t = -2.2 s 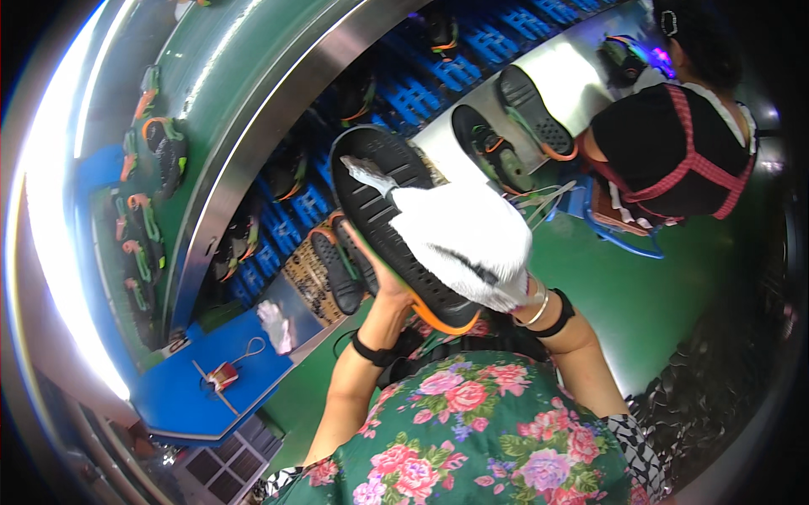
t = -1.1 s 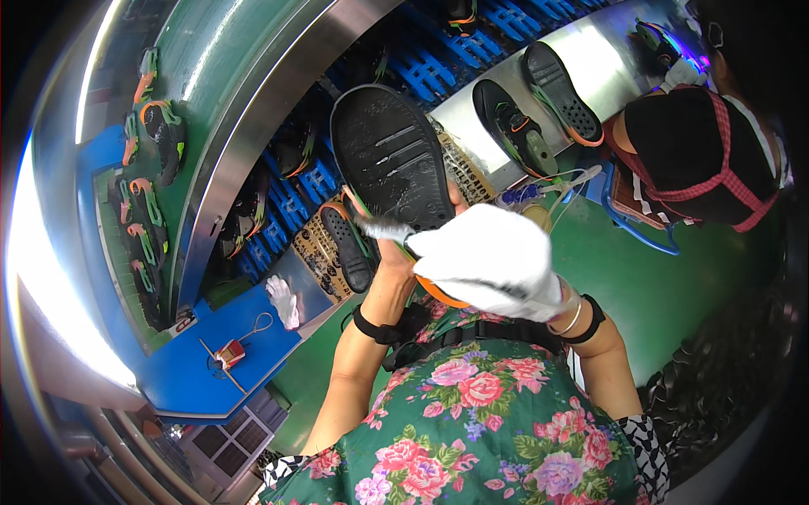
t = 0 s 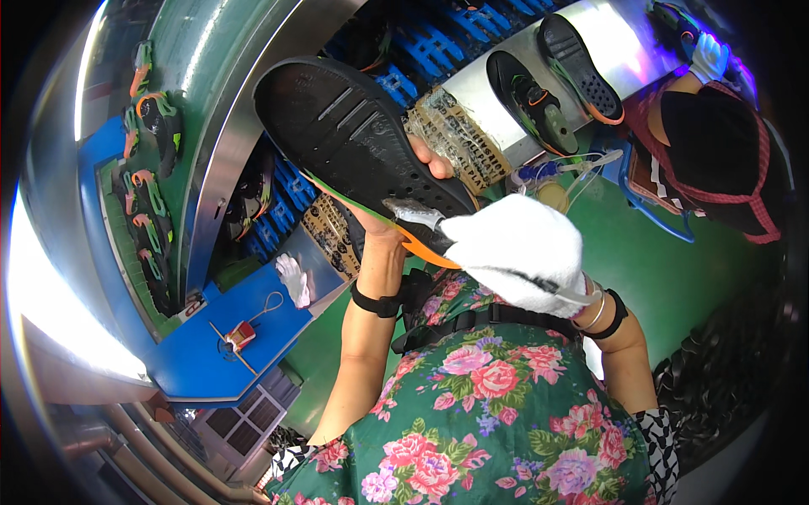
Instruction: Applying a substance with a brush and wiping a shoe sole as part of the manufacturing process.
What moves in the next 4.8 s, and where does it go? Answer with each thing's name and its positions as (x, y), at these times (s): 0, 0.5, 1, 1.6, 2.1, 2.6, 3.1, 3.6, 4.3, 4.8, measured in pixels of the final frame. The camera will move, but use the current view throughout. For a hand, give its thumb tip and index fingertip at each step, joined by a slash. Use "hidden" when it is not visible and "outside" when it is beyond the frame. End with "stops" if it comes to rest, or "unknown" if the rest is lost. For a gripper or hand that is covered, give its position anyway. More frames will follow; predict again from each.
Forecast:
black sole with orange and green trim: (367, 158) (351, 156) (337, 152) (333, 152) (333, 151) (348, 134) (351, 132) (342, 142) (352, 140) (423, 131)
glue brush with feed tube: (447, 229) (444, 243) (456, 233) (460, 240) (461, 246) (453, 254) (470, 240) (476, 233) (487, 231) (483, 234)
left hand: (332, 167)/(409, 150) (308, 187)/(393, 146) (302, 182)/(384, 141) (309, 183)/(390, 144) (302, 184)/(387, 138) (312, 160)/(405, 126) (329, 149)/(410, 127) (307, 184)/(405, 137) (323, 169)/(409, 134) (317, 138)/(456, 108)
right hand: (471, 263)/(458, 247) (467, 270)/(454, 256) (479, 258)/(470, 240) (480, 264)/(472, 247) (486, 277)/(471, 266) (480, 288)/(461, 284) (488, 275)/(475, 270) (493, 265)/(491, 257) (506, 259)/(502, 249) (496, 262)/(483, 248)

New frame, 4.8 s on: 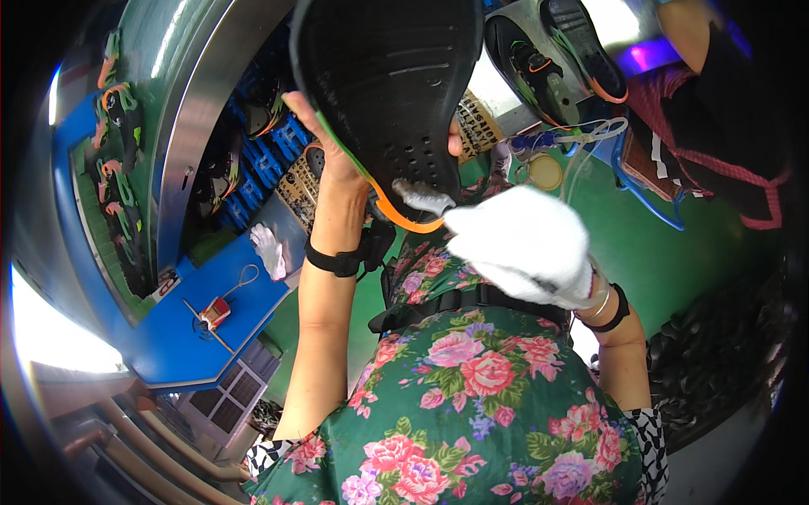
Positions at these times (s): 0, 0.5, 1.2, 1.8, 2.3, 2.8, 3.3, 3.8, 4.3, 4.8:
black sole with orange and green trim: (392, 95) (421, 110) (464, 118) (430, 126) (429, 108) (431, 115) (416, 106) (388, 107) (367, 86) (343, 96)
glue brush with feed tube: (460, 217) (438, 270) (463, 215) (520, 151) (524, 155) (471, 69) (423, 145) (454, 158) (436, 197) (463, 186)
left hand: (267, 105)/(434, 69) (300, 85)/(449, 81) (421, 60)/(474, 101) (407, 118)/(440, 109) (353, 130)/(424, 105) (378, 127)/(473, 107) (392, 137)/(463, 131) (347, 130)/(446, 85) (326, 118)/(423, 52) (308, 123)/(390, 49)
right hand: (474, 250)/(459, 235) (466, 292)/(445, 282) (476, 254)/(459, 249) (501, 163)/(491, 145) (506, 177)/(511, 138) (500, 160)/(483, 111) (443, 198)/(413, 175) (483, 211)/(463, 186) (459, 235)/(440, 223) (481, 224)/(473, 206)

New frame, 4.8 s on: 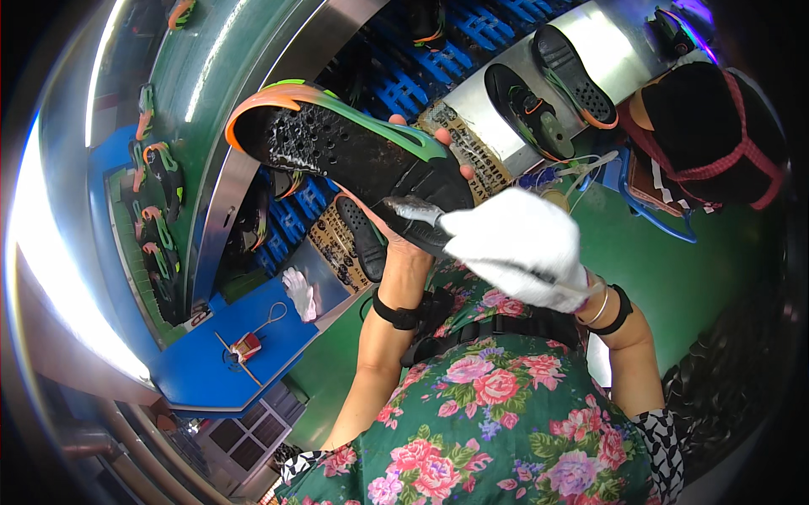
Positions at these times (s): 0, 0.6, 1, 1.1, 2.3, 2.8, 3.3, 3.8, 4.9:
black sole with orange and green trim: (354, 158) (370, 143) (419, 137) (429, 129) (434, 120) (440, 126) (435, 146) (366, 159) (226, 70)
glue brush with feed tube: (450, 226) (456, 240) (463, 228) (463, 235) (453, 240) (481, 213) (491, 183) (531, 218) (491, 178)
left hand: (327, 182)/(387, 116) (322, 173)/(423, 114) (337, 159)/(447, 118) (346, 148)/(447, 114) (356, 118)/(433, 100) (385, 130)/(455, 114) (393, 148)/(440, 133) (337, 167)/(395, 143) (212, 107)/(255, 52)
right hand: (470, 257)/(457, 240) (478, 265)/(465, 255) (483, 262)/(463, 251) (482, 268)/(460, 262) (474, 259)/(461, 247) (497, 226)/(487, 213) (487, 207)/(469, 192) (561, 219)/(556, 199) (503, 177)/(487, 169)

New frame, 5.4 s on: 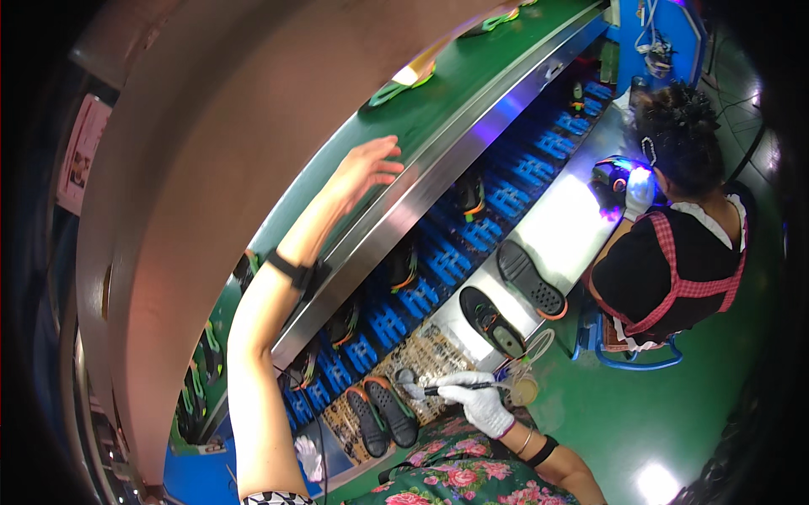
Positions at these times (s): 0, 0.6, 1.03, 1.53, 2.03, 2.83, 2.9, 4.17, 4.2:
black sole with orange and green trim: (402, 83) (412, 100) (328, 232) (373, 353) (385, 413) (386, 405) (390, 404) (392, 380) (392, 380)
glue brush with feed tube: (440, 390) (448, 375) (449, 377) (445, 392) (408, 401) (386, 383) (388, 379) (389, 413) (390, 415)
left hand: (388, 143)/(392, 139) (405, 109)/(401, 109) (285, 251)/(289, 243) (366, 368)/(381, 359) (367, 402)/(413, 390) (363, 397)/(389, 374) (366, 398)/(395, 375) (393, 387)/(427, 377) (393, 387)/(427, 376)
right hand: (443, 391)/(438, 385) (449, 373)/(445, 372) (438, 381)/(433, 375) (454, 395)/(450, 388) (422, 414)/(416, 401) (410, 420)/(399, 414) (406, 414)/(394, 407) (405, 430)/(388, 423) (405, 434)/(389, 427)

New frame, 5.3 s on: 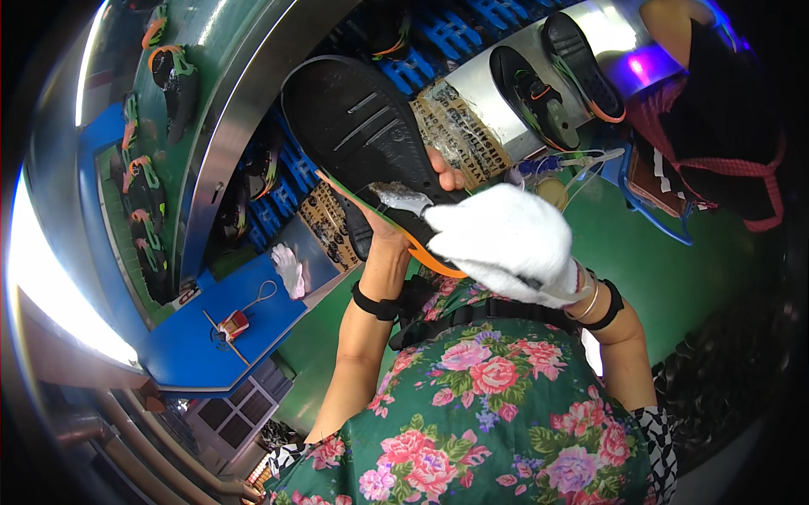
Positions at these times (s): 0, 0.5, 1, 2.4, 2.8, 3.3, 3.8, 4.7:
black sole with orange and green trim: (369, 162) (360, 154) (351, 148) (350, 132) (347, 132) (352, 127) (364, 121) (363, 124)
glue brush with feed tube: (437, 213) (434, 238) (449, 222) (465, 224) (464, 236) (472, 238) (474, 240) (481, 238)
left hand: (315, 185)/(427, 158) (317, 179)/(414, 146) (308, 170)/(399, 132) (351, 156)/(415, 139) (327, 164)/(406, 132) (353, 153)/(416, 134) (342, 142)/(421, 117) (330, 169)/(416, 126)
right hand: (460, 261)/(436, 247) (456, 273)/(439, 262) (472, 255)/(460, 239) (485, 244)/(478, 230) (486, 262)/(478, 246) (490, 268)/(478, 260) (494, 280)/(477, 270) (497, 279)/(486, 271)

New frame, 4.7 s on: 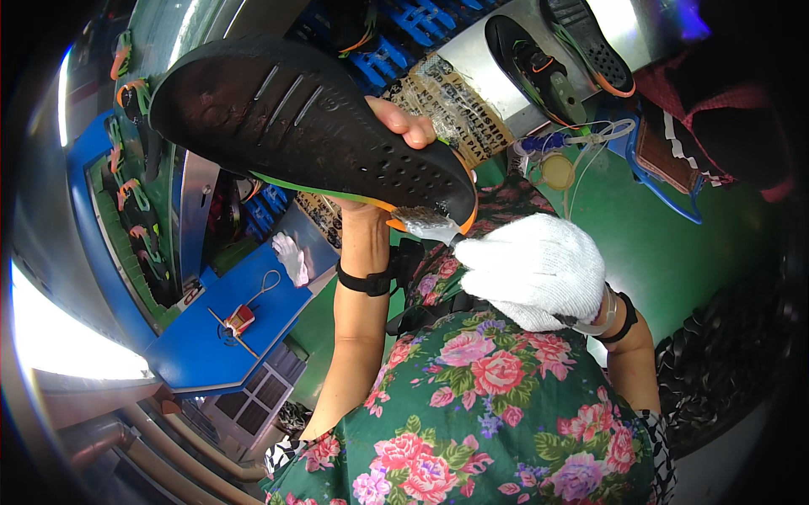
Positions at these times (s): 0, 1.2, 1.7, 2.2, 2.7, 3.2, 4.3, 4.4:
black sole with orange and green trim: (319, 130) (318, 121) (324, 123) (331, 118) (337, 132) (356, 120) (454, 117) (480, 113)
glue brush with feed tube: (465, 244) (462, 245) (469, 241) (488, 227) (473, 251) (504, 238) (494, 237) (492, 256)
left hand: (288, 186)/(381, 122) (321, 155)/(397, 118) (331, 153)/(408, 125) (331, 152)/(416, 119) (326, 182)/(414, 128) (355, 150)/(435, 129) (328, 88)/(478, 75) (355, 69)/(500, 76)
right hand: (485, 287)/(470, 282) (484, 296)/(461, 287) (494, 276)/(487, 273) (504, 258)/(508, 252) (492, 285)/(480, 285) (519, 269)/(508, 268) (501, 282)/(483, 272) (505, 298)/(481, 285)

